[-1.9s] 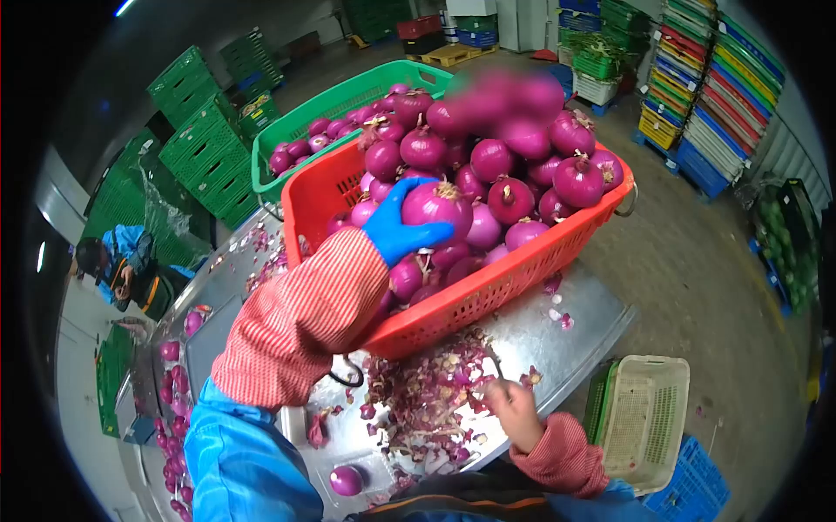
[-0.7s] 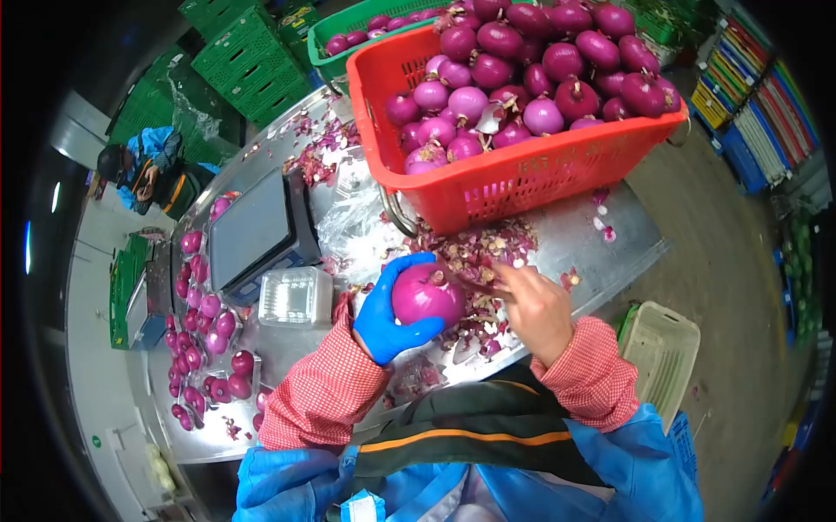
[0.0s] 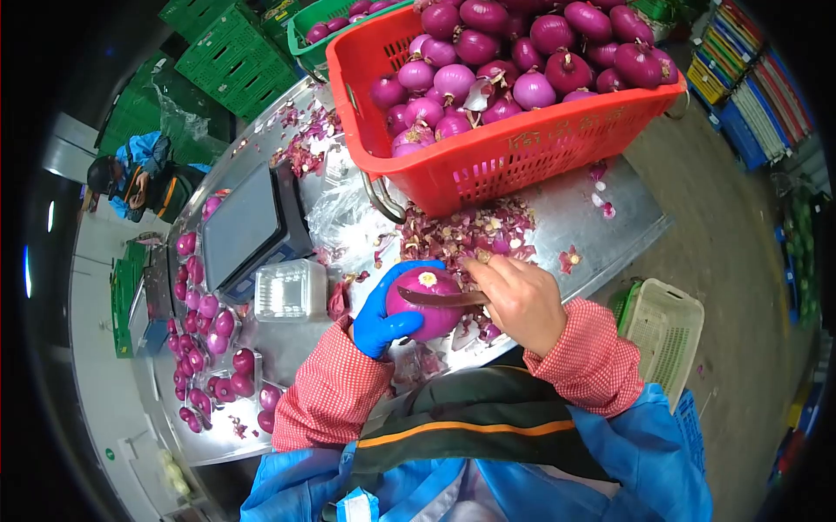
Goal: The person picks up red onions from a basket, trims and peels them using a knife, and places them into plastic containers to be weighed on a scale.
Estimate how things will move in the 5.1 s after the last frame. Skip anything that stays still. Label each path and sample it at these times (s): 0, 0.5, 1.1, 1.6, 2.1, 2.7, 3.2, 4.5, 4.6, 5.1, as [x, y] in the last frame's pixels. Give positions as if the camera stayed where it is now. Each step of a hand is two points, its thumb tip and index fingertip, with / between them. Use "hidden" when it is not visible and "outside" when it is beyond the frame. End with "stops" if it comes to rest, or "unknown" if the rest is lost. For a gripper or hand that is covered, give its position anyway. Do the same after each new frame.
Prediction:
curved knife: [451, 299] [469, 279] [438, 304] [435, 285] [403, 340] [395, 328] [281, 327] [343, 363] [360, 366] [457, 315]
large purple onion: [425, 303] [441, 290] [432, 298] [427, 307] [386, 356] [380, 349] [196, 341] [189, 345] stops
light purple onion: [364, 357] [364, 357] [364, 357] [364, 357] [364, 357] [359, 373] [211, 367] [203, 361] stops
clear plastic tray: [415, 367] [415, 367] [415, 367] [415, 367] [415, 367] [351, 388] [179, 376] hidden hidden hidden
clear plastic tray: hidden hidden hidden hidden hidden hidden [288, 291] [357, 340] [369, 342] [369, 342]
left hand: [420, 322]/[431, 264] [431, 280]/[445, 257] [455, 323]/[437, 269] [427, 299]/[419, 271] [354, 354]/[345, 329] [342, 359]/[352, 354] [201, 375]/[205, 373] [186, 291]/[182, 276] [203, 245]/[202, 224] [480, 17]/outside
right hand: [493, 291]/[473, 263] [464, 305]/[463, 252] [479, 290]/[468, 271] [436, 330]/[448, 268] [397, 361]/[397, 328] [397, 352]/[399, 338] [283, 338]/[268, 318] [360, 360]/[364, 349] [375, 367]/[380, 348] [463, 315]/[465, 299]

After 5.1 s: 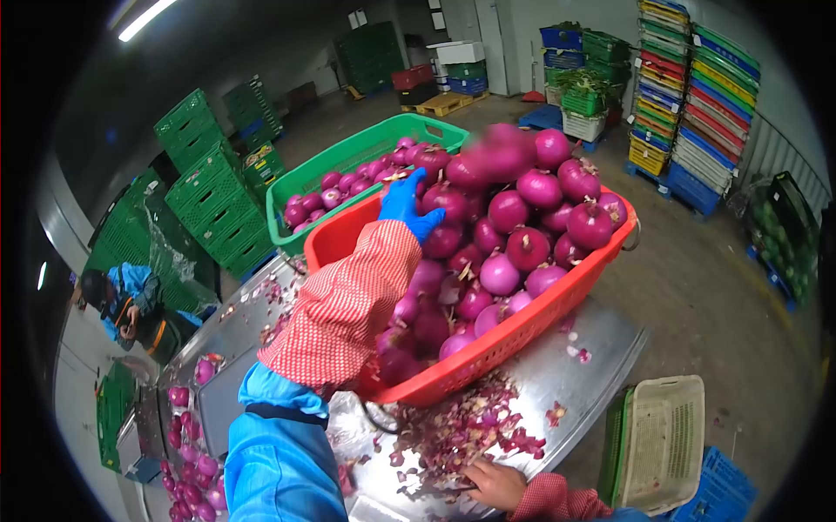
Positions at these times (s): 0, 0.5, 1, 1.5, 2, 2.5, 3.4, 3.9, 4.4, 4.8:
curved knife: [460, 488] [483, 468] [490, 467] [475, 461] [479, 466] [478, 445] [480, 442] [455, 491] [468, 471] [426, 484]
dark red onion: [430, 162] [472, 172] [430, 245] [444, 471] [451, 495] [456, 483] [446, 475] [450, 499] [438, 500] [410, 511]
left hand: [442, 214]/[422, 171] [481, 195]/[467, 152] [400, 236]/[419, 219] [454, 496]/[437, 424] [459, 519]/[447, 452] [469, 505]/[447, 445] [460, 496]/[433, 438] [455, 520]/[450, 464] [442, 521]/[434, 464] outside/[404, 479]
right hand: [465, 487]/[464, 474] [490, 472]/[490, 461] [490, 470]/[495, 460] [496, 458]/[490, 442] [505, 460]/[493, 445] [476, 469]/[473, 434] [479, 466]/[477, 461] [484, 474]/[475, 464] [480, 471]/[470, 453] [431, 495]/[423, 481]

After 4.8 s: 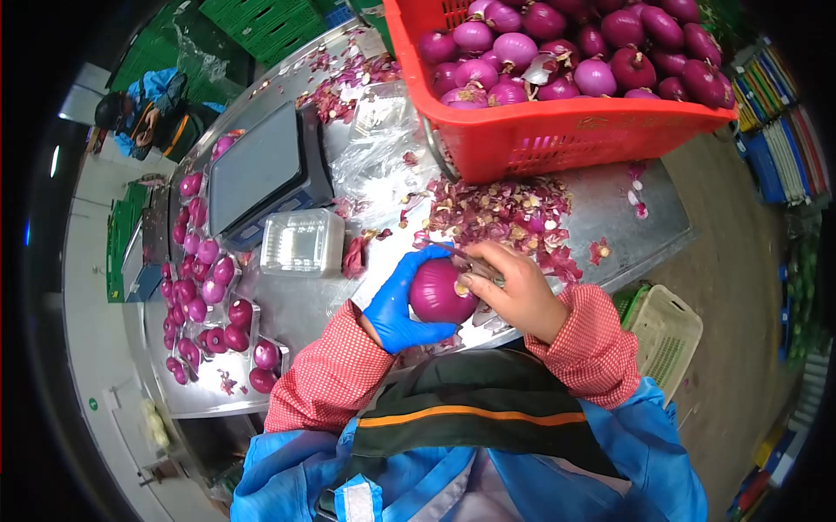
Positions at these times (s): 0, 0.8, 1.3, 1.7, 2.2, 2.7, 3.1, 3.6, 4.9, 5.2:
curved knife: [469, 261] [465, 273] [544, 261] [551, 260] [610, 180] [486, 260] [536, 237] [487, 282] [527, 252] [548, 235]
dark red onion: [443, 291] [357, 296] stops
red onion with stem: outside outside outside outside [542, 122] [464, 261] [462, 251] [479, 249] [470, 246] [500, 246]
left hand: [452, 332]/[440, 251] [371, 185]/[387, 133] [598, 10]/outside outside [541, 116]/[541, 81] [440, 252]/[474, 223] [460, 263]/[452, 210] [500, 288]/[462, 205] [463, 241]/[461, 212] [491, 289]/[471, 212]
right hand: [471, 278]/[466, 256] [465, 294]/[468, 297] [532, 268]/[531, 268] [541, 269]/[540, 267] [607, 209]/[609, 196] [526, 248]/[520, 226] [547, 251]/[548, 223] [527, 258]/[534, 248] [506, 281]/[513, 235] [535, 242]/[510, 248]

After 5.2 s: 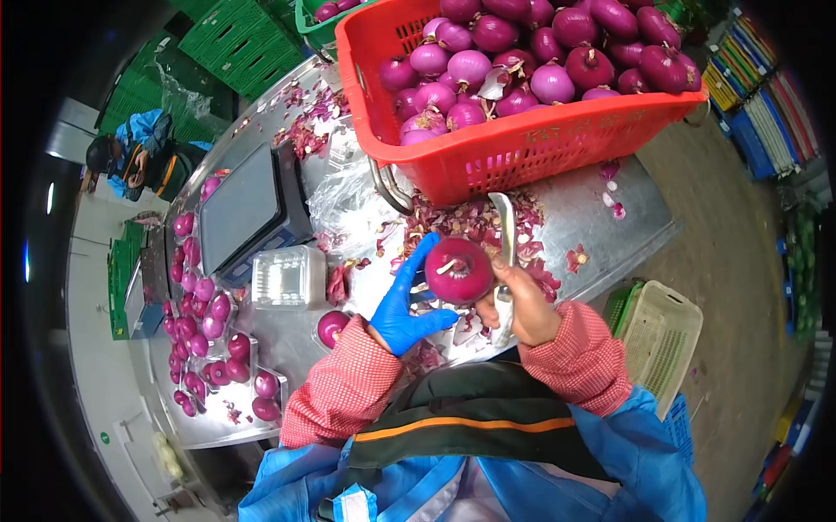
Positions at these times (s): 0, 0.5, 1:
curved knife: [506, 254] [441, 300] [464, 289]
red onion with stem: [458, 270] [440, 301] [439, 302]
left hand: [452, 313]/[429, 240] [444, 330]/[445, 265] [447, 332]/[439, 264]
right hand: [491, 264]/[470, 271] [482, 286]/[472, 269] [489, 289]/[484, 263]

